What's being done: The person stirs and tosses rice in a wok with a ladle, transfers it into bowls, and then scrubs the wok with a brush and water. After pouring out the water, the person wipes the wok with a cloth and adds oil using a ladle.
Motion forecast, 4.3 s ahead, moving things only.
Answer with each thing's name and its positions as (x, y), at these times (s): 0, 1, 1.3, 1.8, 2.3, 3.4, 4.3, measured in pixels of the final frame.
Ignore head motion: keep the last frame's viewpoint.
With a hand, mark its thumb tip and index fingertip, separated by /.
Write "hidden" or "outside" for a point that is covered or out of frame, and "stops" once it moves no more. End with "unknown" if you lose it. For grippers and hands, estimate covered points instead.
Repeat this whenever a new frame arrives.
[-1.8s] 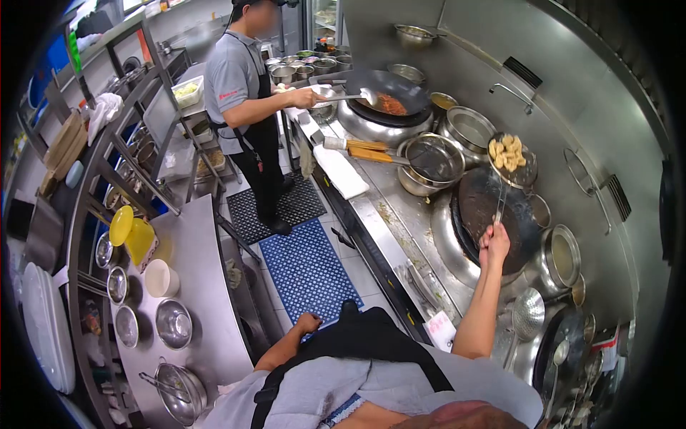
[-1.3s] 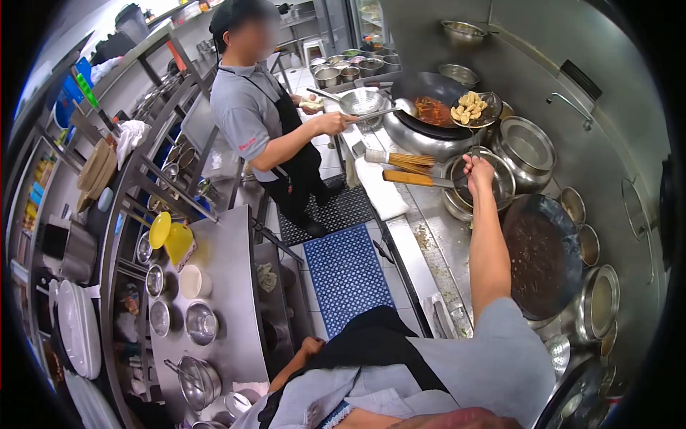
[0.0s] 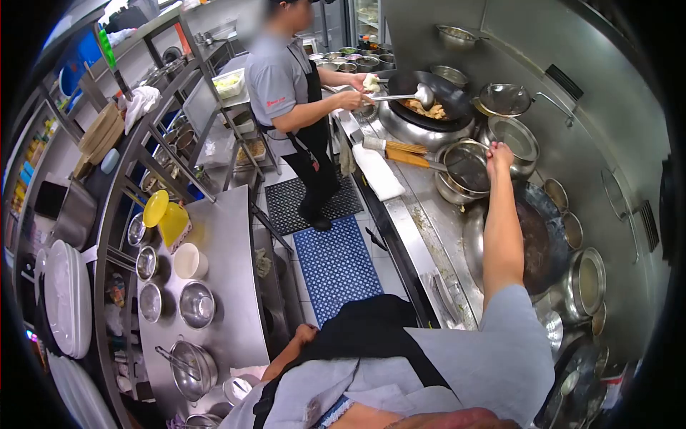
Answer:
wire mesh strainer: (504, 102) (544, 268) (528, 247) (538, 211) (581, 236) (532, 228) (553, 273)
left hand: (318, 329)/(317, 330) (330, 338)/(328, 339) (331, 346)/(329, 345) (337, 343)/(335, 346) (338, 344)/(339, 342) (340, 342)/(338, 340) (340, 338)/(338, 339)
right hand: (498, 142)/(498, 142) (536, 315)/(536, 316) (529, 299)/(528, 302) (536, 268)/(536, 270) (561, 301)/(566, 293) (536, 280)/(534, 281) (539, 323)/(545, 317)

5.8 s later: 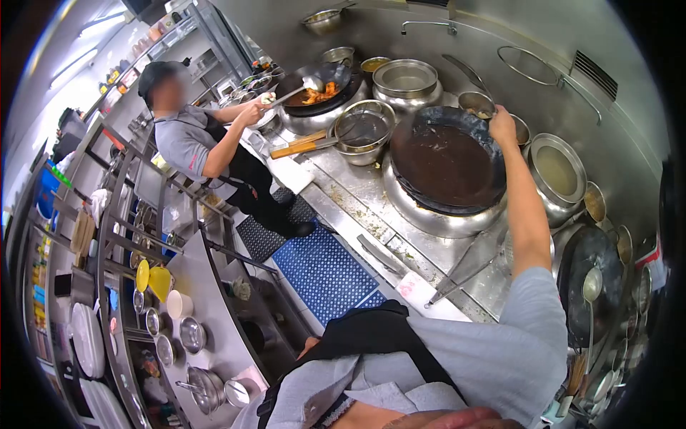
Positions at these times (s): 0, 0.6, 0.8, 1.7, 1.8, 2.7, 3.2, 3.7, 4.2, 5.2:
wire mesh strainer: (466, 73) (527, 60) (533, 66) stops
bamboo wok brush: (577, 378) (577, 378) (577, 378) (577, 378) (577, 378) (577, 381) (573, 375) (602, 370) (620, 347) (598, 285)
steel ladle with wooden grip: (592, 310) (592, 310) (592, 310) (592, 310) (592, 310) (592, 310) (592, 310) (592, 310) (592, 310) (566, 317)
left hand: (330, 338)/(332, 342) (336, 336)/(338, 340) (335, 338)/(337, 342) (380, 393)/(378, 390) (385, 396)/(383, 392) (540, 410)/(536, 412) (589, 382)/(585, 383) (586, 379)/(580, 379) (589, 371)/(588, 374) (577, 373)/(576, 359)
right hand: (496, 113)/(498, 106) (550, 105)/(549, 107) (577, 122)/(569, 123) (530, 399)/(530, 391) (529, 404)/(529, 396) (570, 416)/(574, 413) (564, 407)/(571, 402) (588, 397)/(593, 392) (609, 381)/(615, 371) (611, 327)/(617, 314)

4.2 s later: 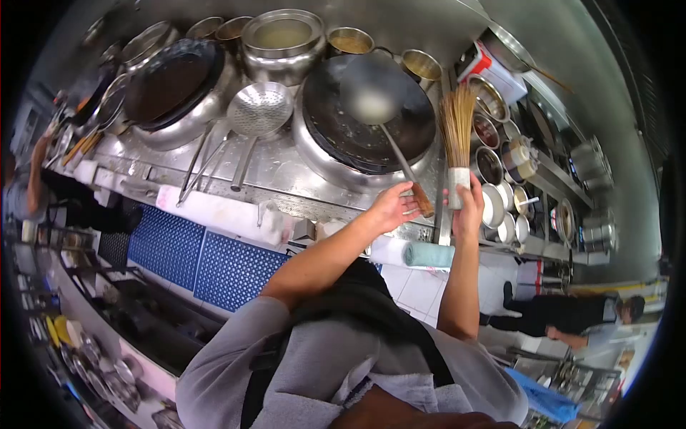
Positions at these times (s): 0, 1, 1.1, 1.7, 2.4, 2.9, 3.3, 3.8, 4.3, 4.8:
bamboo wok brush: (459, 145) (378, 101) (371, 98) (389, 83) (361, 115) (403, 106) (410, 99) (406, 84) (430, 52) (398, 101)
steel ladle with wooden grip: (394, 148) (345, 146) (344, 147) (334, 142) (331, 146) (303, 129) (292, 120) (285, 125) (299, 129) (283, 137)
left hand: (408, 183)/(414, 188) (360, 186)/(351, 173) (359, 186)/(350, 172) (327, 182)/(328, 188) (334, 171)/(354, 173) (281, 203)/(275, 193) (254, 205)/(253, 198) (263, 210)/(265, 202) (259, 208)/(260, 204) (248, 216)/(247, 214)
right hand: (459, 182)/(464, 169) (414, 126)/(412, 109) (411, 130)/(408, 113) (423, 116)/(428, 104) (395, 137)/(398, 121) (436, 124)/(439, 109) (448, 118)/(451, 100) (453, 124)/(456, 107) (469, 111)/(477, 92) (454, 117)/(456, 101)

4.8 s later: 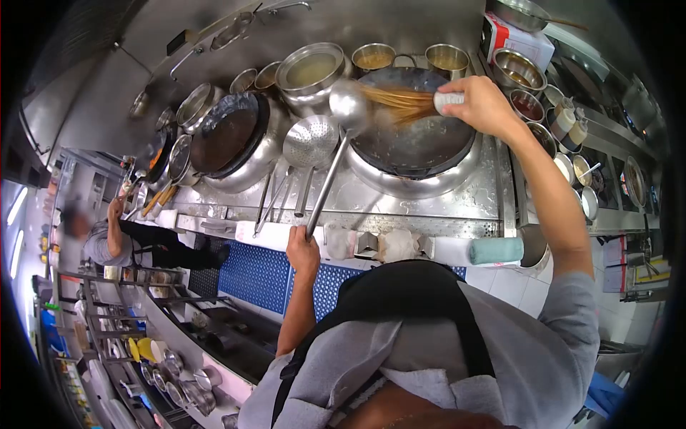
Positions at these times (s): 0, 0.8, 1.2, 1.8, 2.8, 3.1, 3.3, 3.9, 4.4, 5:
bamboo wok brush: (413, 103) (426, 96) (421, 122) (406, 48) (427, 50) (399, 41) (404, 26) (439, 67) (413, 81) (406, 101)
steel ladle with wooden grip: (333, 162) (332, 161) (310, 137) (333, 134) (347, 141) (359, 141) (361, 144) (352, 140) (363, 160) (447, 206)
left hand: (307, 236)/(306, 234) (311, 237)/(312, 235) (329, 222)/(327, 224) (342, 229)/(337, 230) (319, 223)/(318, 224) (306, 216)/(306, 215) (315, 222)/(314, 219) (336, 226)/(332, 224) (363, 227)/(370, 216) (408, 244)/(412, 224)
right hand: (451, 102)/(450, 86) (459, 85)/(459, 67) (454, 114)/(453, 98) (452, 82)/(454, 58) (472, 71)/(474, 50) (464, 63)/(461, 37) (468, 69)/(465, 44) (472, 68)/(471, 50) (449, 98)/(446, 76) (424, 105)/(424, 96)

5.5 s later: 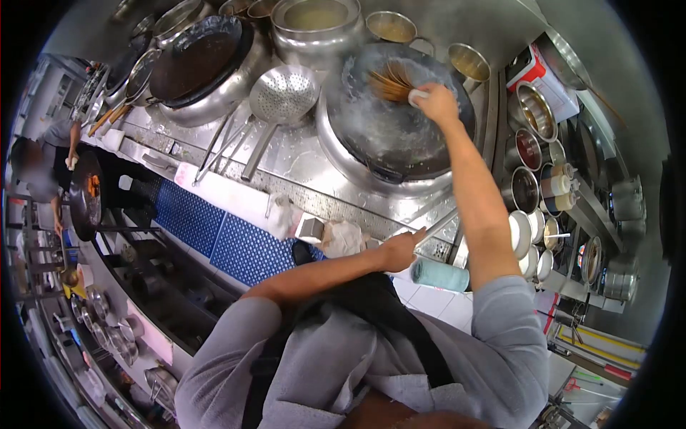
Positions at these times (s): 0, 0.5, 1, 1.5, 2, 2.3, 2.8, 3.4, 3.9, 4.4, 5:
bamboo wok brush: (398, 88) (440, 138) (376, 148) (386, 93) (383, 113) (403, 158) (383, 104) (411, 75) (414, 103) (419, 158) (368, 118)
steel ladle with wooden grip: (439, 222) (468, 228) (463, 242) stops
left hand: (414, 257)/(422, 228) (443, 292)/(443, 284) (426, 426)/(433, 405) (437, 386)/(445, 366) (432, 304)/(461, 282) (390, 226)/(401, 211) (405, 187)/(395, 186) (402, 185)/(392, 185) (298, 167)/(287, 150) (276, 141)/(263, 126) (400, 212)/(402, 207)
right hand: (417, 99)/(423, 91) (460, 147)/(461, 135) (406, 165)/(409, 152) (403, 108)/(410, 99) (407, 117)/(412, 109) (436, 167)/(438, 153) (403, 124)/(408, 112) (419, 107)/(423, 94) (429, 118)/(433, 106) (449, 172)/(448, 154) (397, 145)/(398, 126)

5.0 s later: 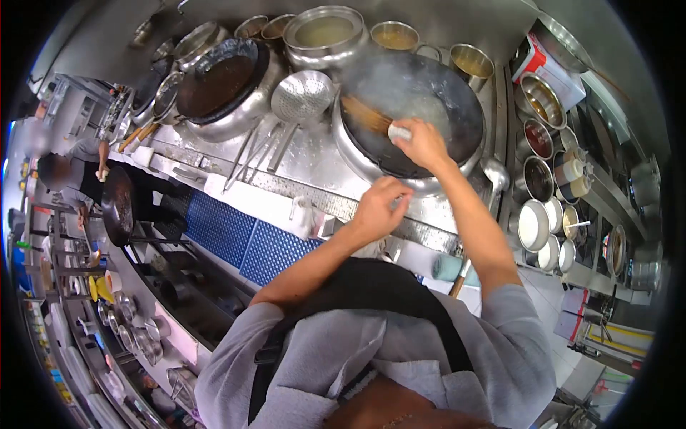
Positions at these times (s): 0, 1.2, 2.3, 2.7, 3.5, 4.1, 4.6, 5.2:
bamboo wok brush: (374, 119) (450, 147) (540, 106) (564, 145) outside (395, 123) (404, 130) (465, 94)
black wok with loop handles: (412, 114) (411, 116) (387, 107) (360, 82) (410, 112) stops
left hand: (406, 199)/(408, 195) (410, 198)/(399, 199) (368, 207)/(356, 219) (384, 160)/(372, 177) (413, 180)/(404, 180) stops
right hand: (402, 141)/(402, 124) (476, 146)/(480, 132) (527, 179)/(540, 155) (543, 191)/(543, 168) (481, 39)/(505, 23) (431, 135)/(425, 113) (435, 142)/(430, 120) (479, 118)/(477, 97)

